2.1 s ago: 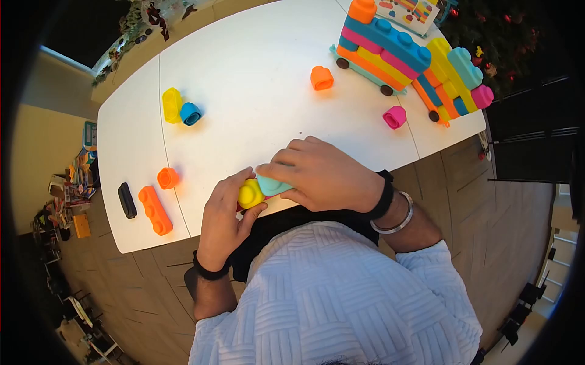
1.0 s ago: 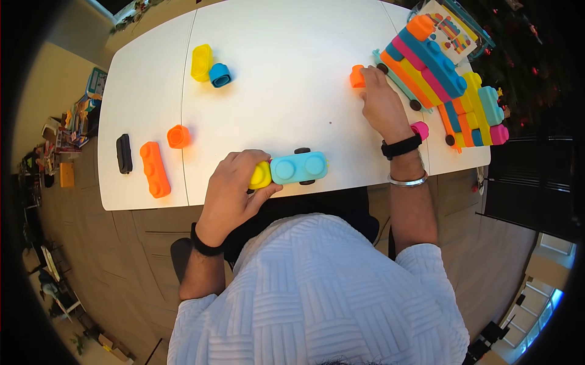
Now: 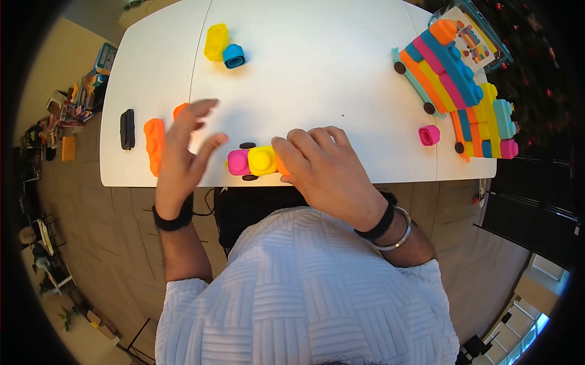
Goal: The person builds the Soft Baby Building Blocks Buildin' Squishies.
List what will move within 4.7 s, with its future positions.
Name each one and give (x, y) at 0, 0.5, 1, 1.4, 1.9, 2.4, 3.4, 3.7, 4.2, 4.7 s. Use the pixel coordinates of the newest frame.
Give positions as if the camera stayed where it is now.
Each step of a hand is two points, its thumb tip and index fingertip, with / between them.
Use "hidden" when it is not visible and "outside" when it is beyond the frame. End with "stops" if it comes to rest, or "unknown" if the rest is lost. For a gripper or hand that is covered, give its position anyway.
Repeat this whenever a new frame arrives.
small block train car with yellow base: (272, 162) (292, 162) (289, 162) (291, 163) (292, 161) (286, 161) (310, 166) (323, 169) stops
small orange block: (282, 164) (303, 160) stops
small orange block: (180, 110) (225, 116) (342, 149) (333, 160) hidden hidden hidden hidden hidden hidden
yellow two-stud block: (216, 42) (216, 42) (216, 42) (216, 42) (216, 42) (216, 42) (276, 157) (326, 149) (314, 143) (304, 152)
small blue block: (234, 56) (234, 56) (234, 56) (234, 56) (234, 56) (234, 56) (264, 204) (244, 155) (296, 145) (296, 167)
left hand: (228, 137)/(216, 101) (227, 123)/(222, 96) (295, 184)/(288, 129) (289, 171)/(289, 141) (288, 170)/(290, 141) (239, 68)/(243, 35) (254, 266)/(278, 162) (296, 184)/(229, 131) (321, 185)/(290, 147) (321, 198)/(250, 158)
right hand: (285, 172)/(275, 139) (297, 191)/(294, 133) (340, 171)/(321, 148) (341, 170)/(324, 142) (309, 169)/(307, 114) (319, 158)/(311, 131) (325, 193)/(339, 150) (331, 185)/(380, 121) (342, 206)/(363, 139) (333, 220)/(370, 157)

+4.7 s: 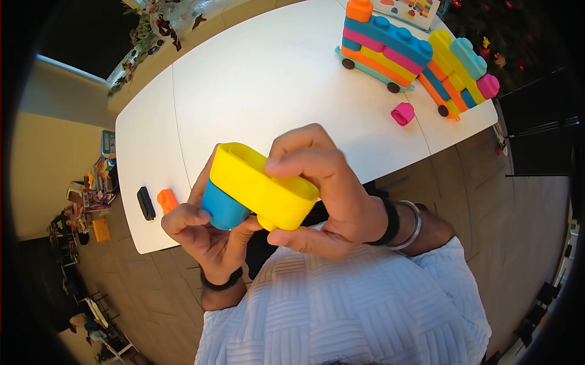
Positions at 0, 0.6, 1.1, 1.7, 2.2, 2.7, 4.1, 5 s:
small block train car with yellow base: (246, 201) (246, 201) (246, 201) (256, 183) (226, 118) (241, 103) (209, 116) (209, 116)
small orange block: (262, 192) (262, 192) (262, 192) (255, 175) (212, 102) (233, 84) (216, 90) (216, 90)
small orange block: hidden hidden (288, 180) (279, 161) (233, 82) (253, 68) hidden hidden
yellow two-stud block: (263, 185) (280, 167) (342, 102) (337, 142) (343, 137) stops
small blue block: (225, 206) (299, 206) (349, 121) (344, 149) (350, 149) stops
block train car with blue top and teal base: (384, 50) (384, 50) (384, 50) (384, 50) (376, 49) (324, 57) (312, 56) (314, 57)
block train car with yellow top and orange base: (458, 75) (458, 75) (458, 75) (458, 75) (458, 75) (458, 75) (410, 56) (396, 53)
left hand: (261, 222)/(198, 209) (295, 240)/(265, 194) (264, 219)/(236, 180) (251, 198)/(237, 178) (221, 137)/(212, 122) (237, 119)/(225, 105) (289, 60)/(273, 36) (276, 64)/(266, 11)
right hand: (269, 237)/(253, 186) (314, 258)/(265, 151) (336, 117)/(343, 80) (334, 172)/(330, 118) (382, 37)/(397, 6) (336, 55)/(321, 24) (413, 49)/(413, 21) (396, 46)/(392, 16)

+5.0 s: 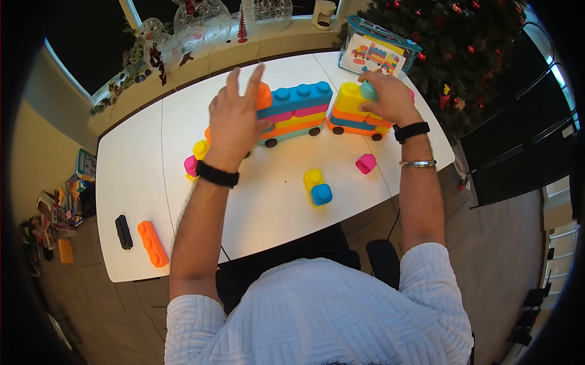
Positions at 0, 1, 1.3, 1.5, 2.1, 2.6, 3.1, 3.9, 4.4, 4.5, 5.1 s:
small block train car with yellow base: (200, 157) (230, 157) (227, 162) stops
small orange block: (208, 134) (215, 143) (221, 143) stops
yellow two-stud block: (314, 184) (314, 184) (314, 184) (314, 184) (314, 184) (363, 186) (372, 176) stops
small blue block: (321, 194) (321, 194) (321, 194) (321, 194) (321, 194) (376, 192) (391, 182) (391, 182) (391, 182) (391, 182) (381, 181)
small pink block: (366, 163) (366, 163) (366, 163) (366, 163) (366, 163) (366, 163) (376, 167) (392, 172) (325, 224) (326, 224) (348, 214)
long orange three-stud block: (153, 244) (153, 244) (153, 244) (195, 245) (256, 200) stops
block train car with yellow top and orange base: (362, 110) (350, 108) (357, 107) stops
left hand: (262, 118)/(262, 70) (222, 154)/(201, 135) (220, 202)/(192, 182) (205, 245)/(180, 224) (268, 207)/(245, 183) (274, 228)/(239, 203) (266, 228)/(237, 204) (320, 227)/(306, 208) (334, 229)/(328, 208) (334, 230)/(326, 210) (356, 224)/(349, 203)
right hand: (363, 104)/(362, 78) (356, 104)/(347, 77) (380, 132)/(390, 97) (381, 166)/(381, 139) (383, 192)/(379, 172) (371, 207)/(357, 179) (378, 193)/(378, 157) (384, 187)/(389, 153) (371, 200)/(367, 173) (373, 197)/(371, 172) (371, 191)/(373, 176)

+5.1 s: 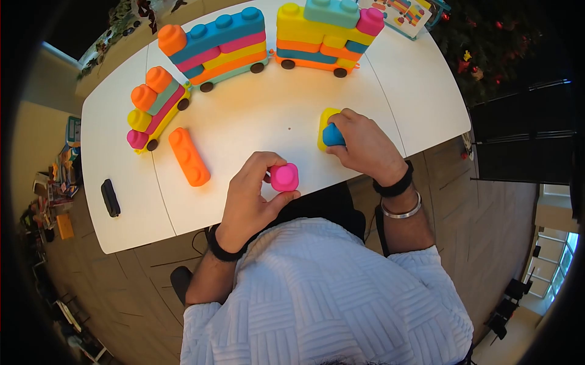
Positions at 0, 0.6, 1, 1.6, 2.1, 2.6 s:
small blue block: (334, 135) (365, 115) (345, 137) (263, 184) stops
small pink block: (284, 177) (334, 137) (330, 136) stops
left hand: (297, 191)/(283, 162) (334, 148)/(334, 122) (311, 162)/(307, 131) (210, 206)/(203, 195) (218, 223)/(211, 214) (226, 245)/(218, 237)
right hand: (329, 147)/(334, 126) (349, 130)/(356, 97) (330, 156)/(335, 114) (260, 208)/(245, 201) (290, 351)/(298, 355) (312, 137)/(328, 118)

